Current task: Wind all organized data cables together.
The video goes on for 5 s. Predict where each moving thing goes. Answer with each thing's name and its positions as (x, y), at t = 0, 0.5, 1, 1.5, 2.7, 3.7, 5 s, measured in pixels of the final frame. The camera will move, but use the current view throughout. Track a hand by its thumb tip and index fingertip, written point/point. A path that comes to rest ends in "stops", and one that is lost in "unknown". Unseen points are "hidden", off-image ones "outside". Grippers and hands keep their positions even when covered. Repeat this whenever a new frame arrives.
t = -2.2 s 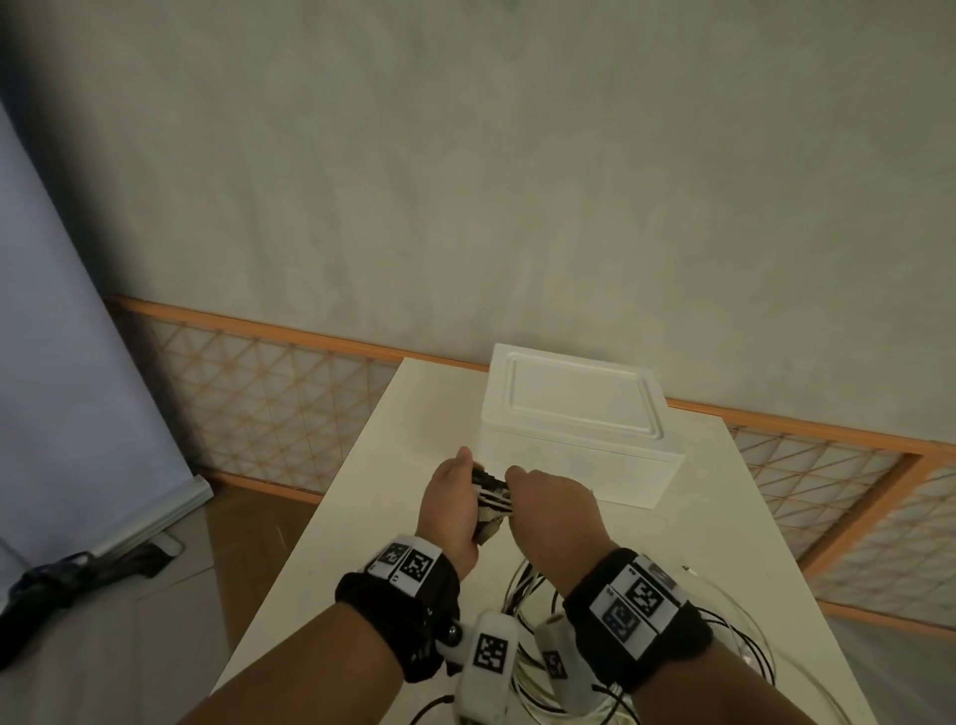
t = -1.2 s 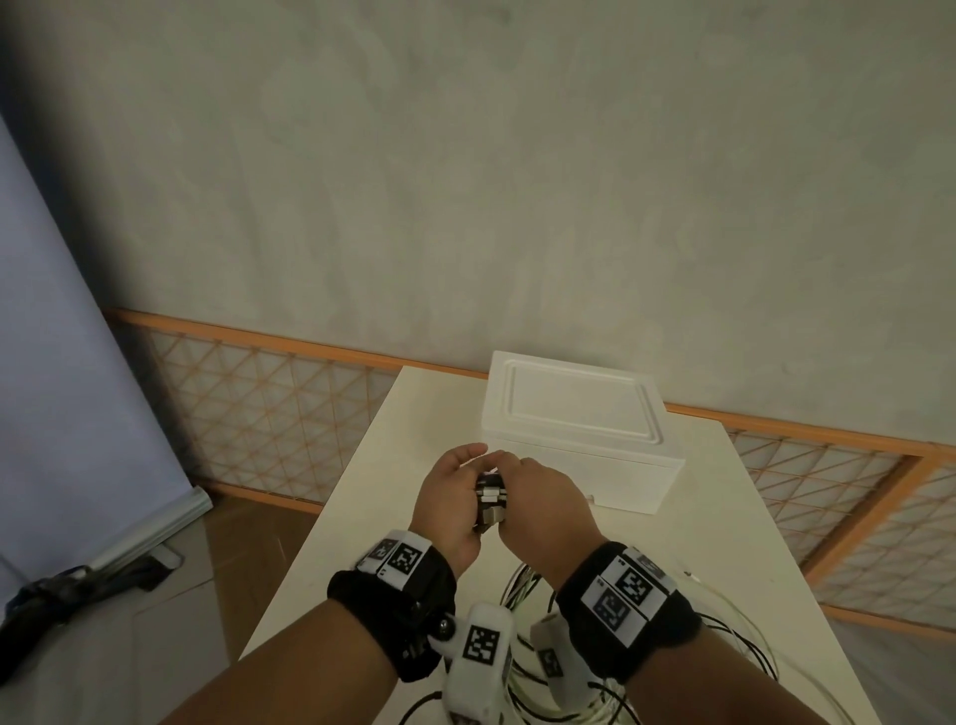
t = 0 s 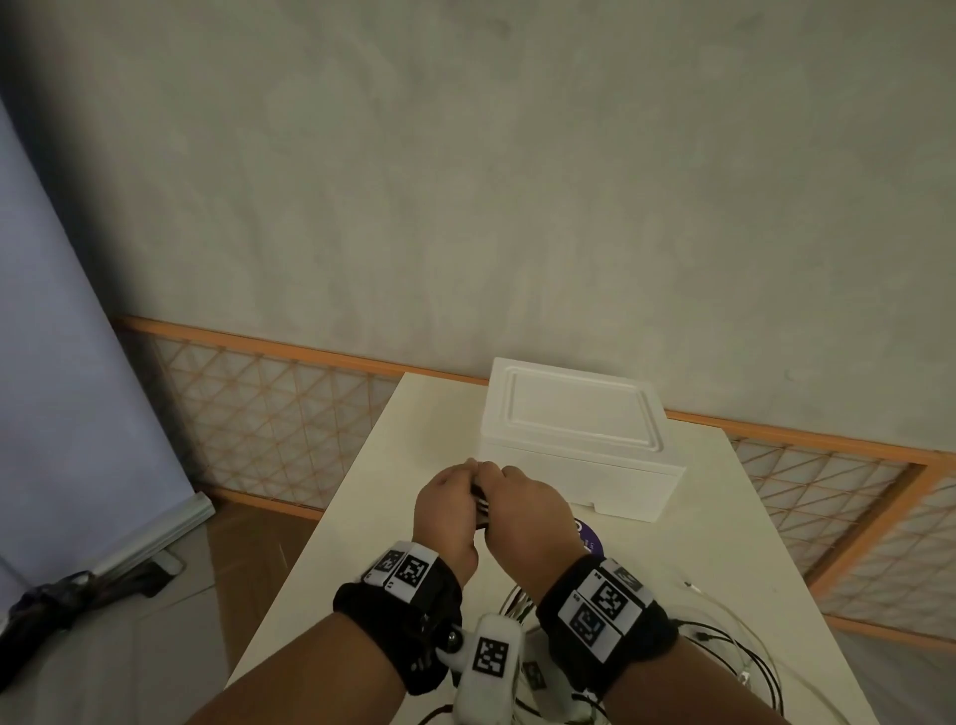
bundle of black and white data cables: (514, 595) (523, 596) (529, 591) (522, 604) (554, 579) (518, 529) (528, 511)
left hand: (476, 467)/(494, 476) (478, 448)/(503, 473) (489, 455)/(514, 470) (516, 551)/(522, 531) (546, 551)/(557, 491) (550, 524)/(588, 446) (545, 569)/(533, 561)
right hand: (498, 507)/(476, 471) (503, 504)/(499, 484) (507, 495)/(498, 474) (494, 515)/(485, 500) (514, 509)/(495, 485) (502, 534)/(491, 516) (552, 491)/(532, 480)

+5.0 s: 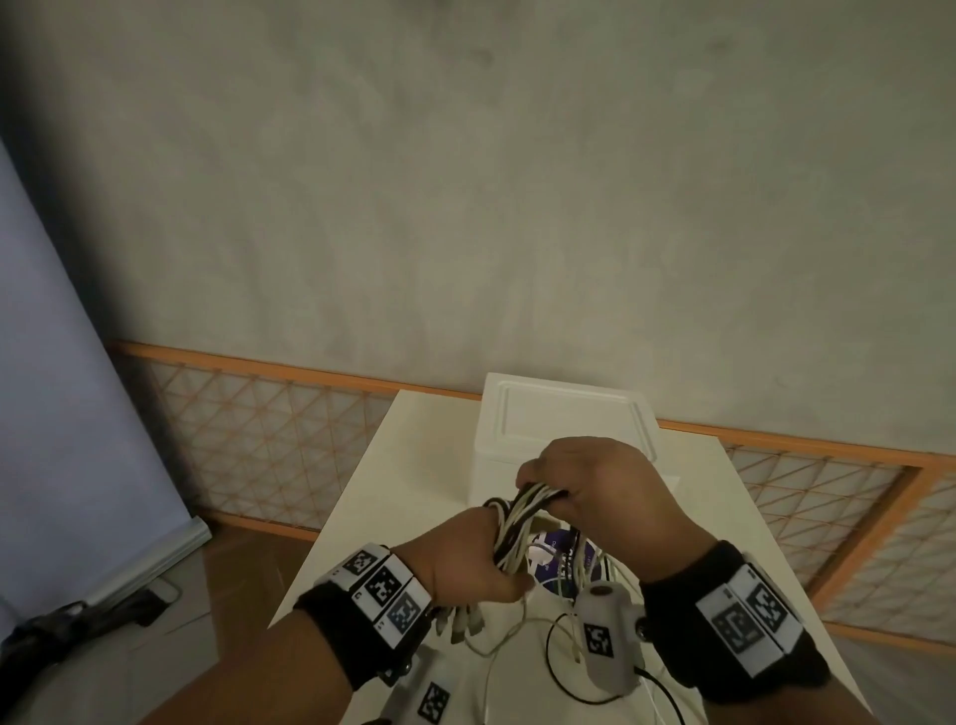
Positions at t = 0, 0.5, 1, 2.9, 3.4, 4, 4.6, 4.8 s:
bundle of black and white data cables: (517, 526) (504, 513) (494, 516) (491, 510) (497, 501) (461, 524) (506, 542) (511, 548)
left hand: (536, 585)/(523, 577) (554, 524)/(587, 500) (545, 503)/(556, 501) (534, 505)/(540, 461) (526, 512)/(534, 455) (490, 514)/(466, 497) (517, 590)/(517, 593) (528, 603)/(535, 596)
right hand: (540, 506)/(520, 496) (525, 519)/(505, 505) (497, 540)/(501, 504) (480, 543)/(461, 551) (490, 664)/(516, 624) (515, 578)/(521, 559) (516, 522)/(505, 507) (512, 512)/(503, 507)

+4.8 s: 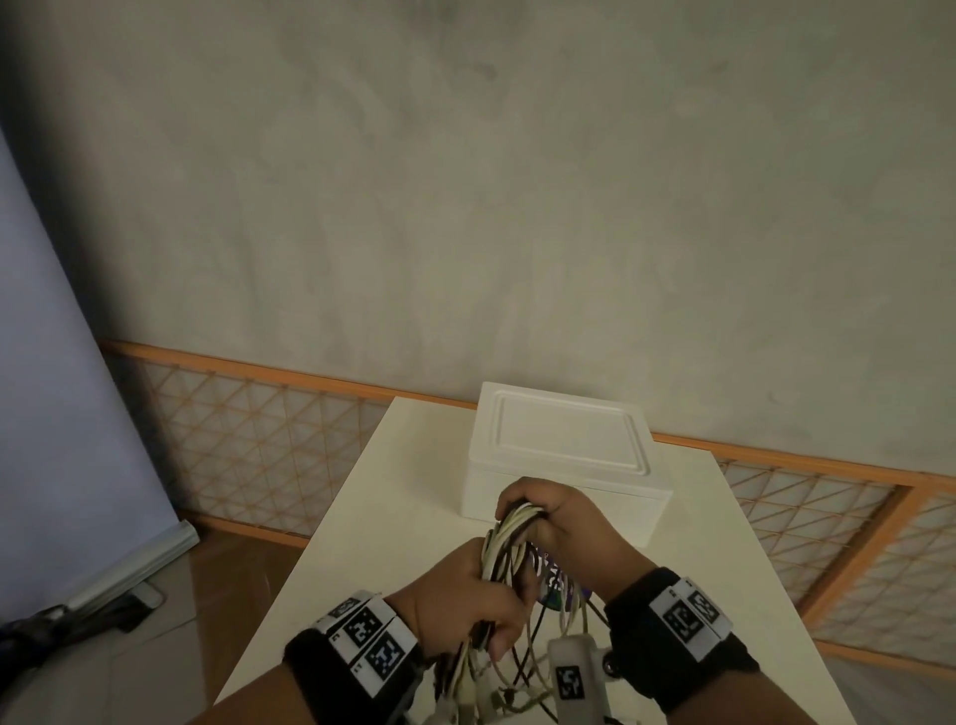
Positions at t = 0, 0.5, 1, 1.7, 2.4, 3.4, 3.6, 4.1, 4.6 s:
bundle of black and white data cables: (503, 561) (523, 560) (528, 582) (529, 588) (514, 570) (506, 536) (500, 540) (505, 510) (499, 497)
left hand: (519, 617)/(527, 609) (550, 609)/(553, 606) (550, 616)/(542, 641) (582, 593)/(569, 617) (528, 607)/(533, 582) (540, 535)/(548, 497) (534, 542)/(543, 483) (545, 523)/(544, 476) (537, 525)/(533, 472)
right hand: (505, 524)/(496, 518) (529, 520)/(524, 520) (508, 541)/(495, 545) (533, 523)/(540, 552) (534, 502)/(509, 512) unknown

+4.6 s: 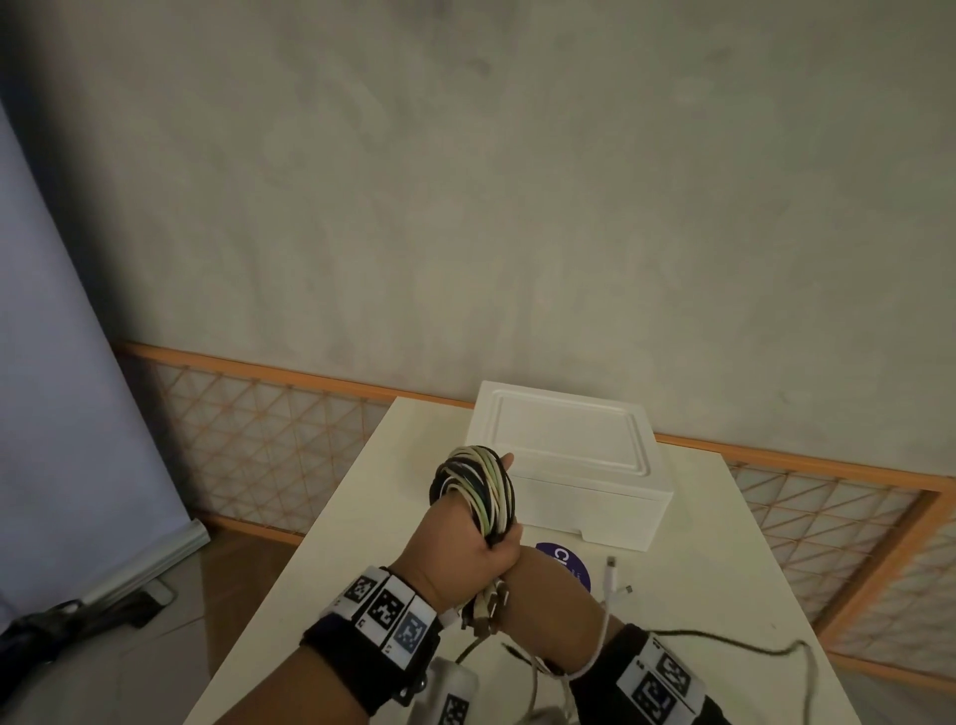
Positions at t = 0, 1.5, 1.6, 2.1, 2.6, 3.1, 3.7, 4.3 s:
bundle of black and white data cables: (480, 493) (480, 510) (480, 509) (448, 503) (481, 540) (439, 528) (429, 561) (427, 546)
left hand: (515, 522)/(516, 468) (491, 578)/(488, 538) (490, 576)/(484, 566) (454, 544)/(447, 545) (490, 592)/(481, 590) (482, 601)/(480, 557) (425, 612)/(435, 606) (441, 629)/(445, 593)
right hand: (489, 596)/(482, 573) (501, 623)/(494, 565) (499, 625)/(493, 561) (533, 578)/(522, 571) (542, 536)/(521, 515) (481, 652)/(489, 529) (434, 623)/(448, 618) (480, 654)/(472, 619)

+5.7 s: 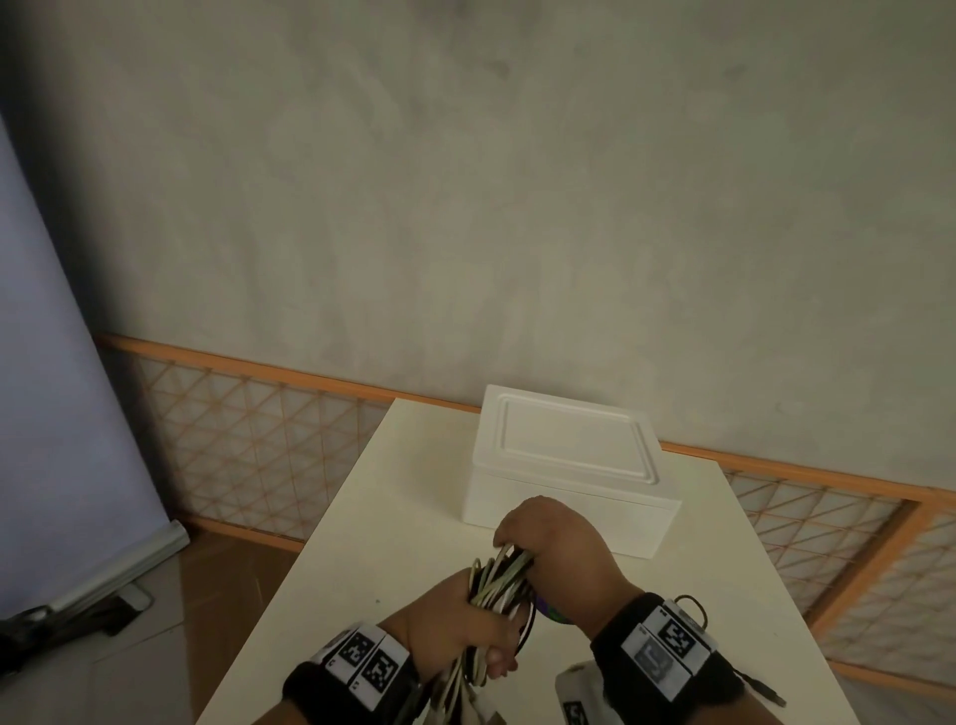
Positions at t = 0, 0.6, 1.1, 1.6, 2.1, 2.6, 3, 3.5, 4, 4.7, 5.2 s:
bundle of black and white data cables: (493, 595) (516, 605) (500, 574) (476, 545) (449, 554) (454, 635) (508, 603) (502, 579) (492, 550) (516, 498) (539, 431)
left hand: (511, 639)/(511, 633) (529, 654)/(535, 642) (525, 597)/(530, 592) (505, 530)/(517, 504) (491, 547)/(483, 565) (509, 670)/(505, 641) (522, 666)/(538, 643) (522, 626)/(528, 610) (504, 582)/(516, 569) (534, 528)/(547, 516) (567, 458)/(601, 421)
right hand: (523, 559)/(494, 552) (485, 519)/(530, 555) (496, 531)/(516, 541) (480, 578)/(474, 565) (487, 590)/(484, 582) (492, 605)/(483, 610) (504, 548)/(525, 554) (515, 537)/(538, 537) (533, 479)/(506, 475) (554, 474)/(537, 446) (575, 425)/(556, 409)

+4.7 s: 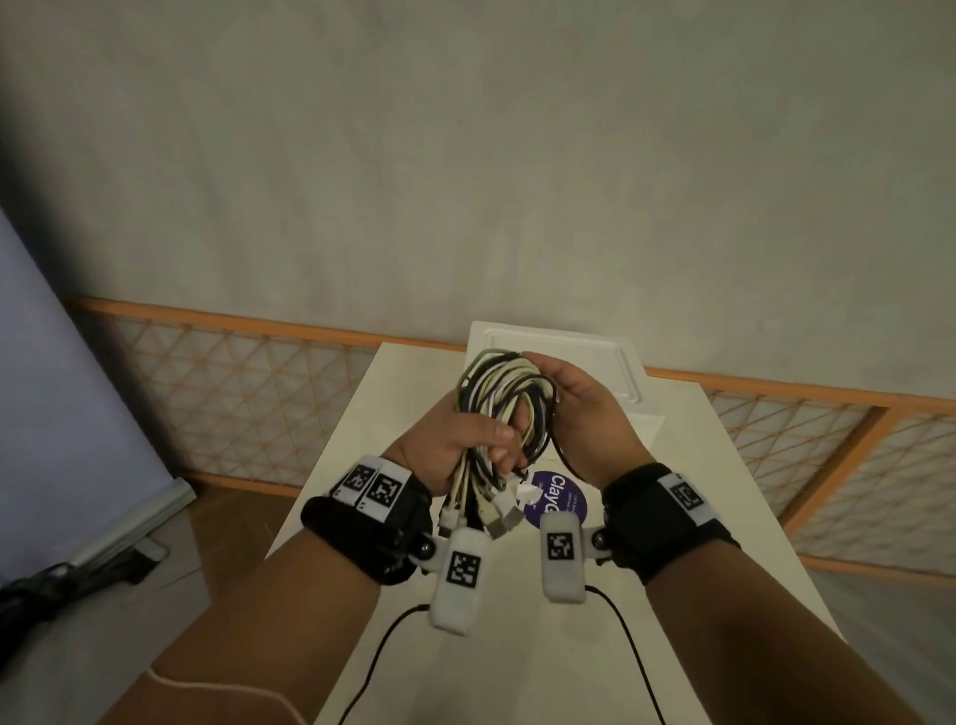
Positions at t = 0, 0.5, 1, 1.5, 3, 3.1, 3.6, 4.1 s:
bundle of black and white data cables: (500, 411) (518, 342) (522, 284) (479, 306) (513, 435) (510, 425) (526, 359) (516, 364)
left hand: (518, 433)/(530, 423) (545, 359)/(578, 326) (588, 306)/(595, 251) (532, 318)/(546, 279) (546, 477)/(542, 467) (551, 461)/(551, 461) (570, 368)/(558, 327) (533, 341)/(525, 307)
right hand: (537, 389)/(520, 363) (555, 337)/(534, 320) (561, 288)/(550, 247) (529, 394)/(518, 391) (519, 351)/(504, 383) (514, 331)/(526, 386) (536, 248)/(562, 313) (479, 264)/(492, 290)

